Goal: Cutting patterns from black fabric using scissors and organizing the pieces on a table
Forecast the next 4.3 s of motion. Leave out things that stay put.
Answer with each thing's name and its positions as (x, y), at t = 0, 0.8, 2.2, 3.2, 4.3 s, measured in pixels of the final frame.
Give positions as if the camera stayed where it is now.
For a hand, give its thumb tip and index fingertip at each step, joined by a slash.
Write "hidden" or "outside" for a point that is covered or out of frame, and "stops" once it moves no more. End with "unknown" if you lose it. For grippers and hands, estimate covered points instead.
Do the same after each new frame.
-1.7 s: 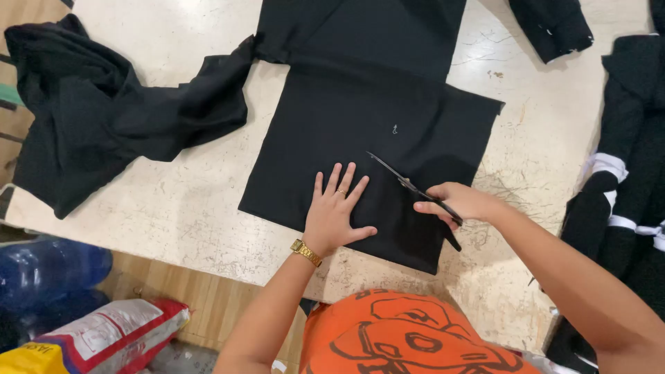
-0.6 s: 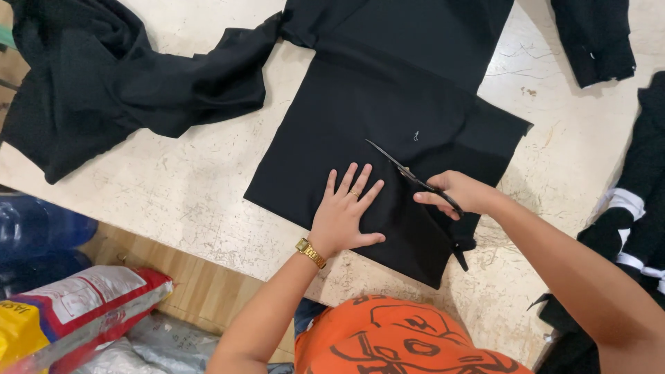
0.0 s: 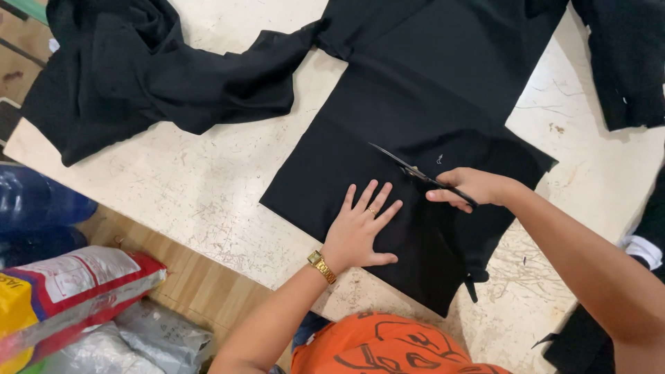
black-handled tailor scissors: (416, 171) (409, 153) (539, 233) (390, 351) (377, 331)
black fabric offcut: (405, 130) (410, 116) (461, 147) (461, 169) (454, 170)
curved black sleeve piece: (390, 239) (396, 240) (457, 243) (464, 249) (464, 249)
left hand: (396, 262)/(402, 202) (395, 260)/(401, 200) (497, 266)/(470, 213) (376, 291)/(377, 232) (374, 295)/(373, 230)
right hand: (425, 197)/(451, 201) (431, 178)/(452, 169) (525, 272)/(534, 275) outside (358, 353)/outside

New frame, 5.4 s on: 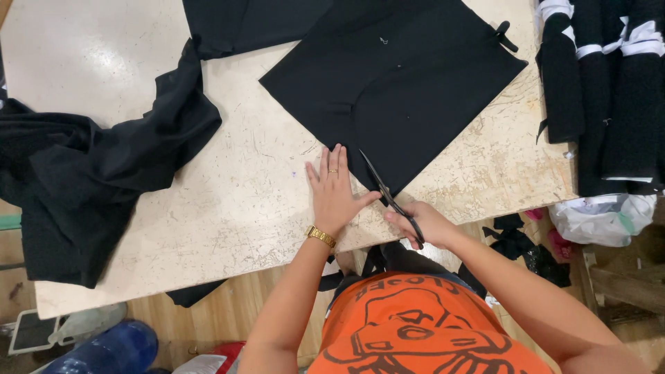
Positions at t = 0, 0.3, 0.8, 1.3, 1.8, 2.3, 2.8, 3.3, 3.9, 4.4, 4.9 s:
black-handled tailor scissors: (387, 194) (383, 188) (372, 177) (365, 164) (365, 154) (495, 147) (560, 85) outside outside outside (517, 48)
black fabric offcut: (359, 52) (359, 50) (360, 49) (359, 49) (361, 46) (381, 31) outside (415, 4) outside (617, 40) (616, 52)
curved black sleeve piece: (426, 114) (426, 114) (426, 114) (426, 114) (426, 114) (426, 114) (426, 114) (429, 114) (407, 104) (377, 105) (369, 115)
left hand: (385, 197)/(343, 148) (386, 198)/(344, 148) (376, 194)/(343, 149) (371, 198)/(344, 148) (376, 196)/(344, 149) (281, 89)/(281, 93) (488, 30)/outside (422, 122)/(396, 88) (399, 122)/(379, 84) (364, 124)/(342, 90) (387, 150)/(380, 134)
right hand: (383, 214)/(400, 228) (378, 207)/(395, 224) (364, 187)/(378, 212) (356, 174)/(366, 200) (356, 165)/(365, 187) (481, 182)/(494, 195) (529, 129)/(535, 139) (403, 46)/(428, 15) outside (627, 48)/outside (509, 96)/(526, 85)

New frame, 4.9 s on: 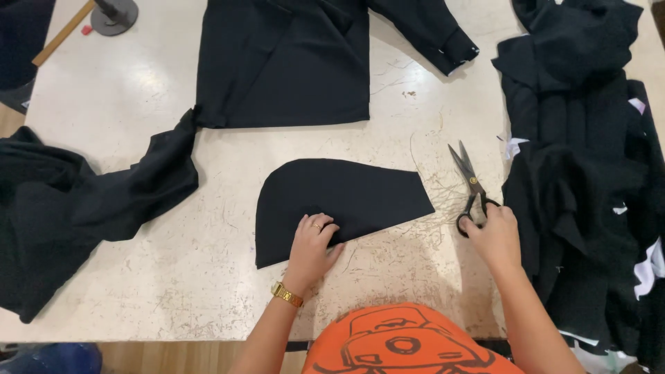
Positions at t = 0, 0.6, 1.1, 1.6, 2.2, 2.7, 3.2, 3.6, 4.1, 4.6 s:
left hand: (343, 246)/(338, 229) (336, 237)/(334, 235) (336, 233)/(332, 226) (304, 247)/(301, 239) (312, 218)/(303, 210) (320, 207)/(311, 198) (302, 208)/(292, 198) (285, 199)/(270, 185) (281, 197)/(274, 191) (282, 197)/(276, 194)
right hand: (467, 220)/(485, 213) (428, 215)/(423, 207) (429, 191)/(428, 187) (437, 188)/(433, 183) (433, 192)/(432, 188) (433, 199)/(431, 196) (417, 181)/(421, 176) (420, 172)/(418, 164) (421, 174)/(423, 170) (418, 178)/(424, 174)

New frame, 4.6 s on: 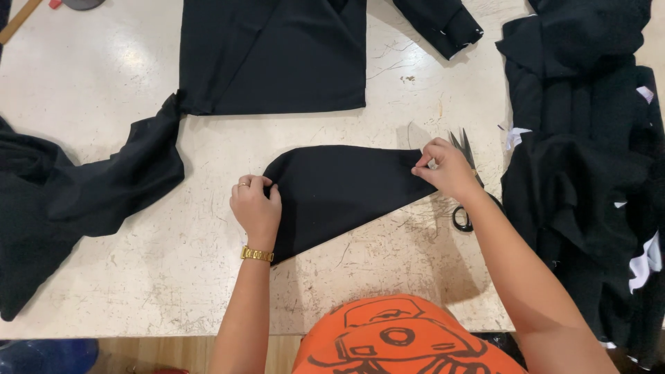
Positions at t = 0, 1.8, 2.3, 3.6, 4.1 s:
curved black sleeve piece: (343, 190) (347, 191) (344, 188) (351, 184) (359, 226)
left hand: (274, 189)/(268, 186) (304, 202)/(284, 184) (307, 213)/(288, 193) (309, 235)/(305, 229) (352, 239)/(356, 219)
right hand: (417, 169)/(424, 166) (541, 72)/(566, 37) (434, 192)/(430, 180) (417, 147)/(415, 141) (373, 232)/(374, 224)

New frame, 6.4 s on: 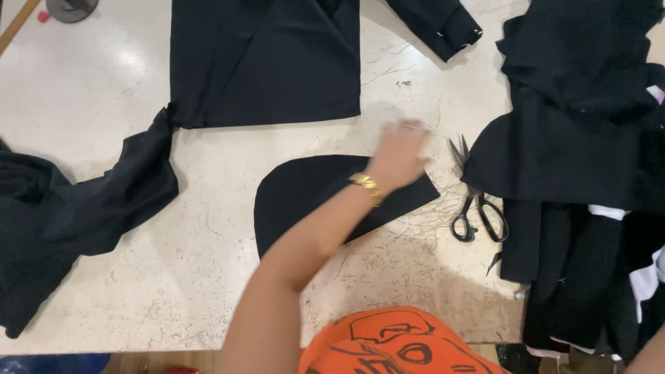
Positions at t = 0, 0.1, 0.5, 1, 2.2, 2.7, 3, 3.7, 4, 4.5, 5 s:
curved black sleeve piece: (322, 192) (322, 192) (321, 190) (356, 148) (375, 100) (374, 142) stops
folded black fabric rectangle: (270, 68) (270, 68) (270, 68) (270, 63) (253, 79) (307, 225) (316, 224) (322, 209) (313, 232) (400, 184) (357, 154)
left hand: (428, 162)/(428, 136) (381, 152)/(374, 124) (326, 203)/(293, 173) (242, 118)/(206, 96) (173, 127)/(178, 102) (212, 247)/(190, 241) (280, 187)/(263, 175) (326, 151)/(324, 139) (339, 166)/(337, 150) (287, 190)/(277, 195) (139, 229)/(152, 219)

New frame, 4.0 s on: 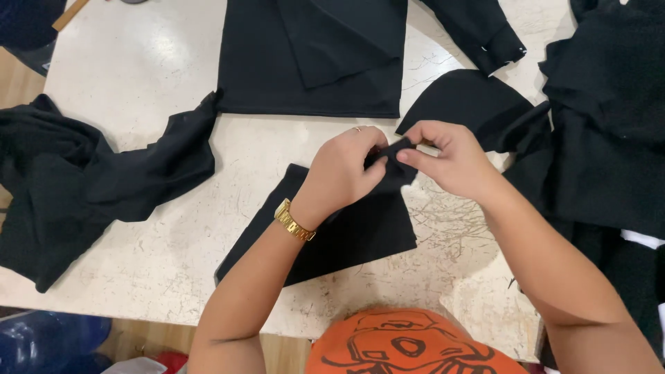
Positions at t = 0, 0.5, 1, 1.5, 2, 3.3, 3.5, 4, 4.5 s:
curved black sleeve piece: (468, 107) (468, 107) (468, 107) (468, 107) (468, 107) (455, 26) (465, 39) (477, 79) (593, 102)
folded black fabric rectangle: (348, 223) (443, 186) (417, 147) (358, 196) (357, 200) (365, 148) (362, 146) (360, 150) (359, 159)
left hand: (384, 162)/(383, 146) (327, 180)/(318, 184) (204, 193)/(220, 184) (279, 276)/(287, 264) (304, 261)/(292, 234) (330, 129)/(306, 95) (321, 162)/(298, 130) (320, 172)/(298, 145) (409, 168)/(388, 122)
right hand: (401, 159)/(401, 148) (579, 77)/(576, 61) unknown

